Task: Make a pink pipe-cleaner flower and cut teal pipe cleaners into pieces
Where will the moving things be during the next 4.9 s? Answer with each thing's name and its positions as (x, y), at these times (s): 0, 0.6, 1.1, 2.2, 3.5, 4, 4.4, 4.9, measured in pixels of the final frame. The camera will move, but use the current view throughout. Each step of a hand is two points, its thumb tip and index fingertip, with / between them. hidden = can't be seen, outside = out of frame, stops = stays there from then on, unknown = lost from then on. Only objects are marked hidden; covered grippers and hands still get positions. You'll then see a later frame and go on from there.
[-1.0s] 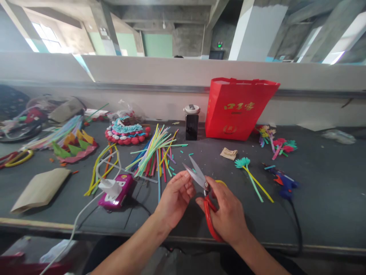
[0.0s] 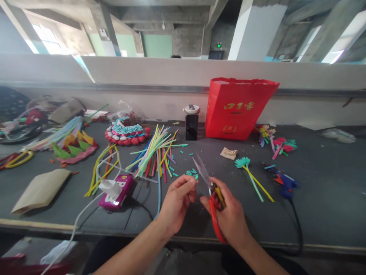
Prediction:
red and yellow handled scissors: (211, 192) (223, 189) (218, 192) (210, 200) (220, 198) (224, 194) (225, 192) (216, 197)
short teal pipe-cleaner piece: (196, 177) (211, 193) (204, 188) (192, 177) (202, 188) (201, 186) stops
left hand: (196, 180)/(195, 185) (212, 196)/(210, 198) (207, 193)/(205, 195) (200, 184)/(196, 188) (205, 192)/(202, 193) (211, 205)/(210, 207) (210, 202)/(212, 205) (202, 189)/(199, 191)
right hand: (204, 198)/(209, 180) (213, 192)/(216, 177) (212, 195)/(214, 179) (212, 202)/(209, 187) (211, 200)/(212, 186) (211, 199)/(213, 183) (214, 196)/(217, 181) (210, 198)/(213, 184)

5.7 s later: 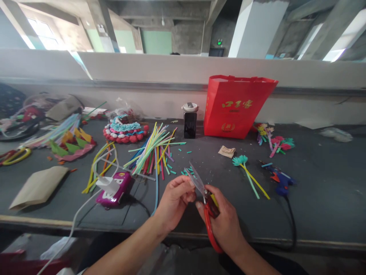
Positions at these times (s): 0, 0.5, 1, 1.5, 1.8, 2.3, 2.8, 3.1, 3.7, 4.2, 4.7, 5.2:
red and yellow handled scissors: (205, 200) (206, 201) (206, 203) (227, 187) (228, 182) (229, 181) (207, 194) (204, 197) (205, 199) (206, 200) (223, 185) (223, 185)
short teal pipe-cleaner piece: (193, 178) (193, 178) (192, 177) (203, 189) (203, 186) (202, 182) stops
short teal pipe-cleaner piece: hidden hidden hidden hidden hidden (195, 172) (191, 165) (192, 170) (197, 173) (197, 176) (205, 186) (208, 190)
left hand: (195, 183)/(193, 187) (196, 184)/(193, 187) (194, 182)/(191, 187) (204, 193)/(201, 196) (203, 181)/(202, 184) (194, 175)/(194, 178) (192, 170)/(190, 176) (193, 175)/(190, 182) (197, 178)/(195, 184) (196, 179)/(196, 184) (205, 190)/(202, 193) (209, 193)/(206, 194)
right hand: (200, 203)/(203, 189) (200, 204)/(202, 191) (199, 205)/(201, 192) (216, 186)/(218, 179) (220, 181)/(219, 176) (221, 181)/(219, 176) (202, 196)/(205, 183) (198, 197)/(202, 183) (200, 199)/(201, 186) (203, 198)/(198, 187) (211, 187)/(213, 174) (210, 188)/(214, 174)

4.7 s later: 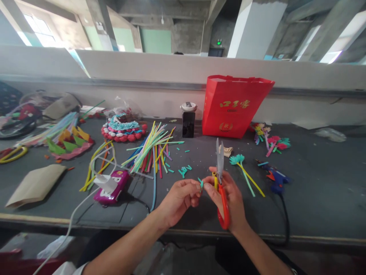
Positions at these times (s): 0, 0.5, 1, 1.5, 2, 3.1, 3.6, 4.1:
red and yellow handled scissors: (220, 183) (219, 183) (207, 192) (201, 198) (201, 198) (218, 178) (212, 184) (198, 193)
short teal pipe-cleaner piece: (202, 184) (205, 188) (193, 174) (191, 172) (191, 173) (202, 188) (195, 176) (187, 171)
left hand: (201, 188)/(199, 191) (206, 191)/(203, 192) (195, 180)/(193, 184) (193, 178)/(191, 184) (193, 179)/(192, 184) (203, 190)/(201, 191) (197, 182)/(195, 186) (191, 178)/(191, 181)
right hand: (207, 185)/(210, 172) (207, 186)/(211, 172) (200, 192)/(201, 178) (197, 198)/(195, 183) (195, 199)/(191, 190) (205, 182)/(208, 170) (201, 184)/(203, 173) (196, 197)/(193, 180)

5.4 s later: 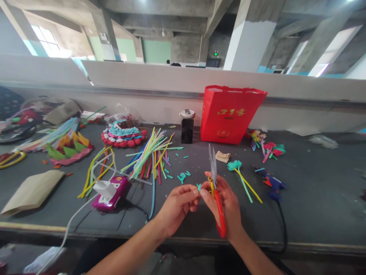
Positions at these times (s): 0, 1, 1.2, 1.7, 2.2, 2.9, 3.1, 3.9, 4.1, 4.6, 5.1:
red and yellow handled scissors: (215, 188) (197, 198) (197, 198) (202, 196) (220, 185) (223, 180) (221, 181) (219, 182) (218, 183) (196, 187) (191, 189)
short teal pipe-cleaner piece: (199, 187) (185, 176) (185, 176) (195, 187) (206, 188) (206, 188) (206, 188) (206, 188) (206, 188) hidden hidden
left hand: (200, 191)/(199, 197) (188, 183)/(186, 186) (188, 183)/(186, 186) (189, 183)/(188, 186) (197, 197)/(198, 199) (182, 168)/(185, 169) (180, 173)/(186, 171) (182, 178)/(183, 179) (183, 176)/(183, 177) (182, 168)/(179, 170) (182, 174)/(180, 175)
right hand: (203, 191)/(207, 176) (197, 200)/(195, 185) (197, 200)/(195, 185) (199, 196)/(198, 185) (212, 184)/(212, 178) (216, 181)/(215, 176) (215, 181)/(214, 176) (213, 183)/(212, 176) (211, 184)/(211, 177) (193, 188)/(195, 176) (191, 191)/(190, 178)

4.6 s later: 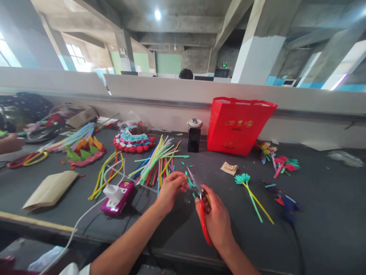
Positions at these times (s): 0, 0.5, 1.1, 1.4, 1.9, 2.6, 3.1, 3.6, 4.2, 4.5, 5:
red and yellow handled scissors: (201, 199) (197, 200) (197, 202) (198, 202) (209, 189) (213, 187) (210, 192) (195, 197) (196, 198) (195, 200) (198, 199)
short teal pipe-cleaner piece: (186, 173) (186, 177) (189, 180) (190, 182) (196, 188) (200, 195) (197, 197) (185, 180) (186, 178) (185, 180) (182, 176)
left hand: (189, 178)/(186, 179) (188, 184)/(186, 184) (190, 184)/(189, 185) (192, 186)/(191, 187) (196, 190)/(195, 192) (198, 192)/(199, 196) (197, 196)/(196, 197) (185, 182)/(186, 183) (186, 184)/(187, 185) (186, 183)/(187, 184) (183, 180)/(183, 184)
right hand: (199, 200)/(201, 187) (196, 202)/(196, 188) (197, 204)/(196, 191) (197, 203)/(195, 190) (200, 190)/(204, 179) (202, 189)/(206, 178) (200, 193)/(203, 179) (198, 200)/(195, 184) (198, 202)/(195, 187) stops

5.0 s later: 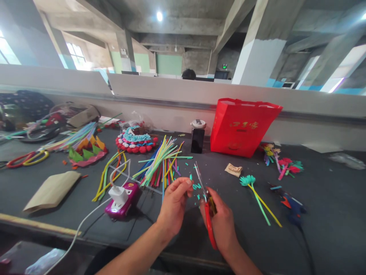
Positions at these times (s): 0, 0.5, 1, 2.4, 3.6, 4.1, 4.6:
red and yellow handled scissors: (206, 201) (204, 204) (204, 205) (211, 203) (218, 197) (204, 208) (204, 208)
short teal pipe-cleaner piece: (191, 177) (195, 181) (196, 182) (201, 186) (207, 195) (193, 181) (194, 182)
left hand: (192, 181)/(192, 185) (196, 185)/(194, 190) (196, 185)/(195, 190) (202, 191)/(201, 194) (206, 197)/(204, 201) (194, 184)/(194, 190) (195, 185)/(195, 190)
right hand: (205, 202)/(204, 190) (205, 207)/(202, 190) (205, 207)/(202, 191) (205, 202)/(203, 195) (210, 197)/(211, 184) (203, 208)/(201, 191) (202, 209)/(200, 195)

